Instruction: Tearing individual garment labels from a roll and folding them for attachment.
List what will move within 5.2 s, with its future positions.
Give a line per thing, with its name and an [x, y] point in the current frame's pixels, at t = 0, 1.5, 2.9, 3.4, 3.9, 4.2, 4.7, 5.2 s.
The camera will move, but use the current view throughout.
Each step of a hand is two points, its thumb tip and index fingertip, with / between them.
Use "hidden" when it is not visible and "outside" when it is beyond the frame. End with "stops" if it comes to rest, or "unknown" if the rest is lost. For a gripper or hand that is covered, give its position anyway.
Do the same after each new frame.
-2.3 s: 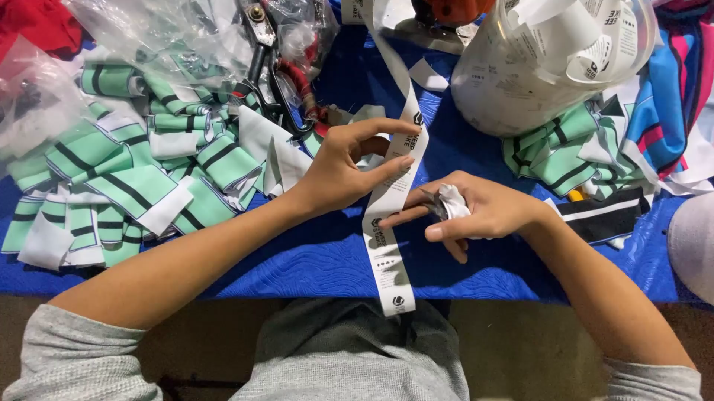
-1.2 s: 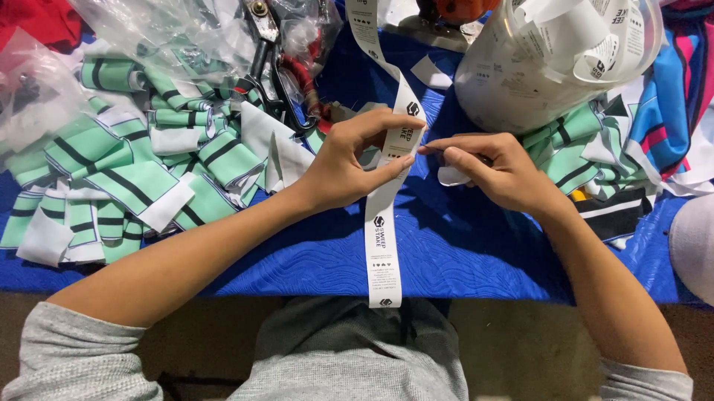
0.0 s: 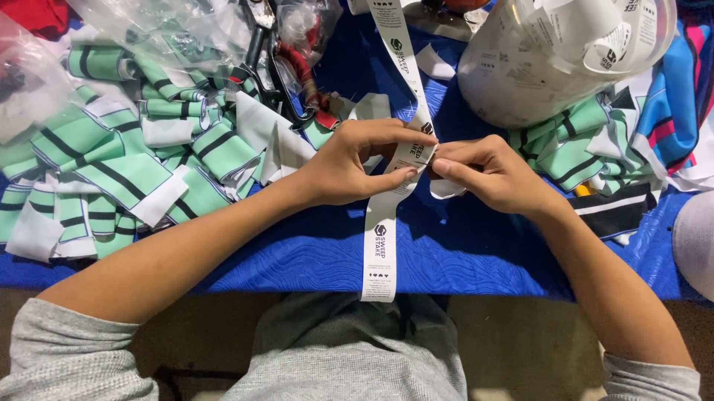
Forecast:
long white printed label ribbon: [412, 154] [412, 155] [412, 155] [414, 155] [414, 154] [416, 154] [418, 153] [424, 125]
right hand: [436, 164]/[419, 174] [434, 166]/[418, 168] [431, 163]/[428, 185] stops

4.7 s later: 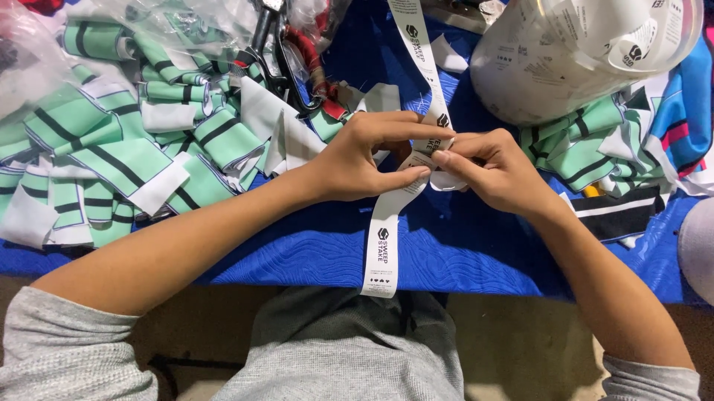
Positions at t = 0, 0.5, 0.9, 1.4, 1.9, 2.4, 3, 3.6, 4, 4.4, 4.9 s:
long white printed label ribbon: [431, 146] [439, 118] [439, 117] [438, 116] [437, 110] [434, 107] [427, 107] [427, 100] stops
left hand: [423, 170]/[450, 129] [423, 170]/[450, 129] [424, 169]/[449, 128] [423, 169]/[448, 126] [425, 172]/[449, 124] [428, 168]/[450, 118] [422, 152]/[437, 110] [423, 158]/[443, 125] [423, 158]/[445, 123] [425, 162]/[445, 126] [426, 164]/[447, 128]
right hand: [435, 156]/[437, 180] [436, 155]/[439, 180] [435, 156]/[437, 179] [435, 154]/[434, 176] [438, 152]/[430, 169] [435, 153]/[424, 166] [439, 138]/[422, 158] [443, 142]/[428, 159] [443, 143]/[427, 158] [441, 142]/[428, 162] [442, 144]/[435, 170]

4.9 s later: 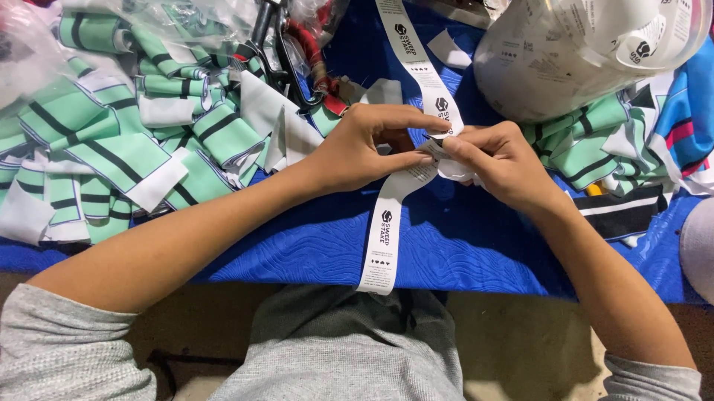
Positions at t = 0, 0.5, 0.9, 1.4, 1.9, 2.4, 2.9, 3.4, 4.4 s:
long white printed label ribbon: [434, 96] [434, 94] [434, 96] [432, 95] [433, 95] [409, 55] [412, 66] [388, 44] [388, 44]
thread snips wrapped in white cloth: [453, 167] [453, 166] [453, 167] [451, 168] [452, 168] [455, 132] [484, 147] stops
longer white printed label piece: hidden hidden hidden hidden hidden [392, 193] [392, 200] [397, 154] [422, 147]
left hand: [429, 162]/[451, 125] [428, 161]/[450, 124] [428, 162]/[451, 125] [429, 162]/[452, 125] [429, 163]/[452, 126] [424, 123]/[428, 73] [433, 142]/[446, 96] [432, 126]/[428, 136] [428, 131]/[429, 132]
right hand: [445, 141]/[437, 167] [445, 142]/[437, 171] [445, 143]/[441, 174] [446, 141]/[442, 172] [444, 142]/[441, 172] [454, 119]/[452, 100] [433, 143]/[442, 143] [472, 110]/[518, 73] [477, 115]/[458, 114]

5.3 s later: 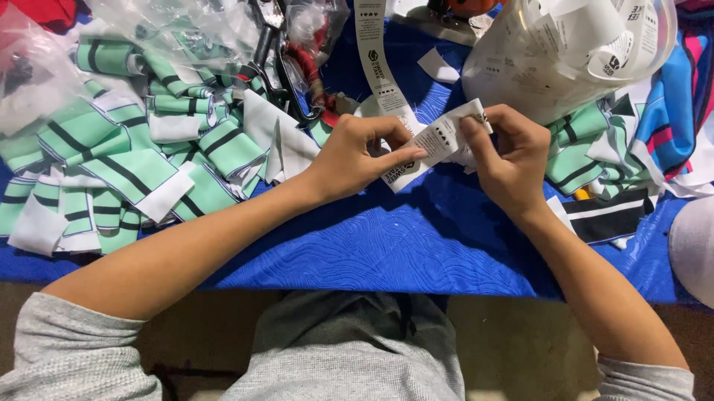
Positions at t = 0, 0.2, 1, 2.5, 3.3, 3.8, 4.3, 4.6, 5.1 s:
long white printed label ribbon: [377, 67] [377, 67] [377, 67] [381, 65] [407, 92] [397, 97] [382, 88] [406, 89] [403, 80]
thread snips wrapped in white cloth: [465, 157] [465, 157] [465, 157] [465, 157] [465, 157] [466, 149] [464, 130] [473, 134] [457, 107]
longer white printed label piece: [436, 141] [441, 137] [443, 135] [671, 71] [657, 25] [673, 35] stops
left hand: [424, 153]/[420, 153] [426, 154]/[421, 155] [426, 152]/[417, 153] [410, 157]/[406, 143] [431, 191]/[418, 191] [423, 177]/[432, 172] [405, 157]/[393, 107] [405, 160]/[410, 129] [412, 149]/[405, 112]
right hand: [463, 117]/[460, 125] [485, 105]/[466, 129] [479, 105]/[466, 134] [648, 62]/[668, 51] [594, 79]/[583, 81] [462, 155]/[470, 136] [460, 133]/[458, 113] [434, 140]/[441, 115] [416, 115]/[421, 112]

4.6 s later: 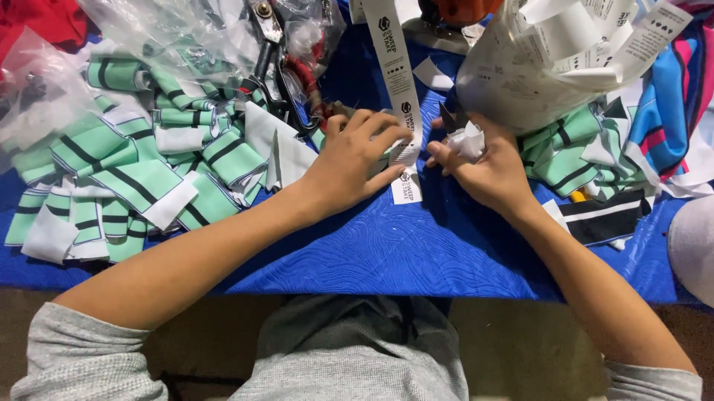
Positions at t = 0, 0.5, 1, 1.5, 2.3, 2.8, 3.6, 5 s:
long white printed label ribbon: [402, 98] [398, 90] [390, 91] [386, 89] [408, 95] [414, 101] stops
thread snips wrapped in white cloth: [464, 139] [448, 114] [451, 123] [445, 134] [444, 162] [447, 169] stops
left hand: [403, 166]/[407, 136] [409, 156]/[401, 120] [399, 135]/[401, 104] [389, 123]/[402, 107] [402, 146]/[416, 110] [406, 157]/[423, 121] stops
right hand: [430, 146]/[437, 122] [412, 122]/[417, 120] [413, 126]/[417, 119] [459, 105]/[412, 116] [419, 140]/[399, 141] [421, 148]/[411, 167] [419, 146]/[409, 164] [418, 149]/[405, 159]

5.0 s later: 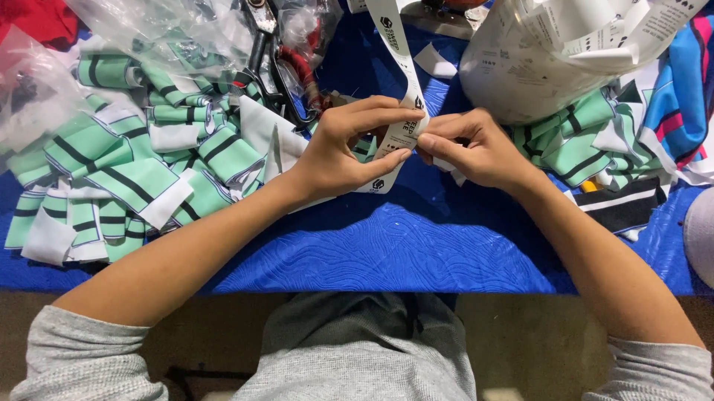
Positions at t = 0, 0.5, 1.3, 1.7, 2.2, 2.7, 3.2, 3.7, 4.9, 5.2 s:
long white printed label ribbon: [413, 91] [414, 94] [414, 93] [415, 92] [414, 91] [413, 85] [411, 76] [407, 71] [387, 66] [391, 56]
thread snips wrapped in white cloth: [446, 163] [444, 162] [442, 162] [440, 161] [438, 162] [438, 162] [437, 162] [441, 160] [443, 133] [443, 133]
short white printed label piece: hidden hidden hidden hidden hidden [386, 161] [387, 160] [387, 158] [588, 25] [575, 28]
left hand: [407, 153]/[422, 111] [410, 152]/[425, 112] [409, 155]/[426, 113] [410, 155]/[427, 111] [409, 153]/[426, 112] [408, 154]/[427, 113] [409, 155]/[429, 113] [409, 149]/[424, 105] [399, 119]/[404, 102] [406, 128]/[407, 85]
right hand: [419, 141]/[406, 151] [417, 140]/[405, 148] [412, 138]/[413, 162] [410, 137]/[419, 165] [405, 135]/[419, 166] [405, 137]/[418, 166] [406, 137]/[417, 165] [412, 130]/[413, 152] [630, 43]/[617, 33] [613, 37]/[602, 18]

